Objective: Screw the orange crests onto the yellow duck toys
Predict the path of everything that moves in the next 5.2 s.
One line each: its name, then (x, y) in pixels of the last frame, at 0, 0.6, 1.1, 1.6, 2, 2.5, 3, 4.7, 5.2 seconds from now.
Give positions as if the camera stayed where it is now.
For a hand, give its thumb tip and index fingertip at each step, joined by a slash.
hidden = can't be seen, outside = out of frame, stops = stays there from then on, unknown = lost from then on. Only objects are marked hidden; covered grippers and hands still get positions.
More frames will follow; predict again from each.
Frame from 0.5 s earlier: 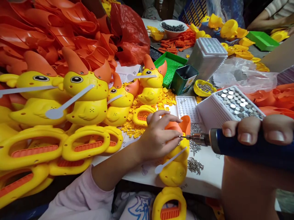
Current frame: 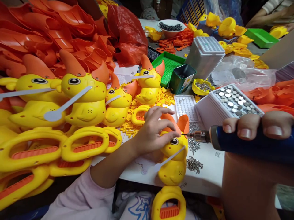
blue electric screwdriver: (248, 142) (240, 138) (241, 140) (237, 141) (236, 141) (241, 141) (241, 140) (241, 143) (239, 144)
left hand: (178, 132)/(174, 132) (177, 128)/(173, 129) (176, 129)/(174, 129) (177, 128)/(174, 129) (177, 127)/(174, 127) (177, 127)/(174, 126) (177, 127)/(174, 127) (177, 129)/(175, 129) (178, 130)/(175, 129)
right hand: outside/(276, 138) outside/(265, 136) outside/(264, 137) outside/(259, 141) outside/(256, 141) outside/(263, 140) outside/(260, 132) outside/(257, 139) outside/(260, 148)

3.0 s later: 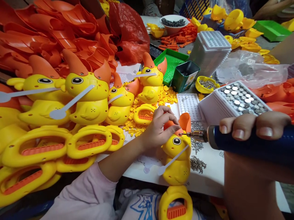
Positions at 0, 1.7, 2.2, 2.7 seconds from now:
right hand: outside/(270, 132) outside/(266, 140) unknown

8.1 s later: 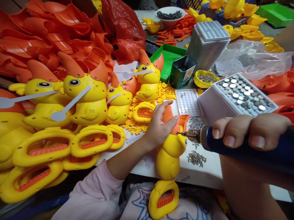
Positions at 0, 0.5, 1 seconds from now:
blue electric screwdriver: (243, 144) (262, 125) (239, 113)
yellow duck toy with orange crest: (168, 161) (170, 156) (174, 152)
left hand: (176, 115)/(172, 102) (172, 113)/(169, 102) (171, 112)/(173, 102)
right hand: (293, 153)/(256, 145) outside (275, 104)/(234, 101)

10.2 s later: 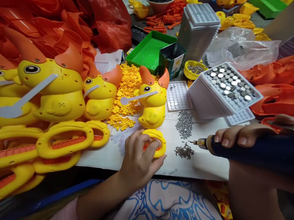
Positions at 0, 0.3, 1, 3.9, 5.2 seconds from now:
blue electric screwdriver: (250, 150) (260, 148) (290, 143) hidden hidden
yellow duck toy with orange crest: (153, 114) (151, 115) (151, 116) (159, 149) (159, 150)
left hand: (160, 151)/(158, 144) (177, 155)/(173, 144) (193, 137)/(189, 133) (169, 128)/(167, 123) (167, 139)/(165, 119)

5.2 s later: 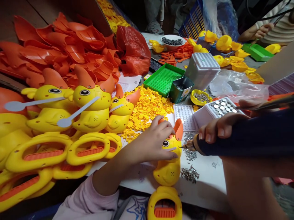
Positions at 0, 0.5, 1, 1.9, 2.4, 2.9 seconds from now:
blue electric screwdriver: (243, 139) (240, 143) (247, 145) (257, 148) (257, 143) (263, 152)
left hand: (176, 159)/(175, 139) (176, 159)/(175, 140) (177, 157)/(173, 141) (171, 131)/(167, 124) (170, 130)/(167, 125) (172, 132)/(173, 121)

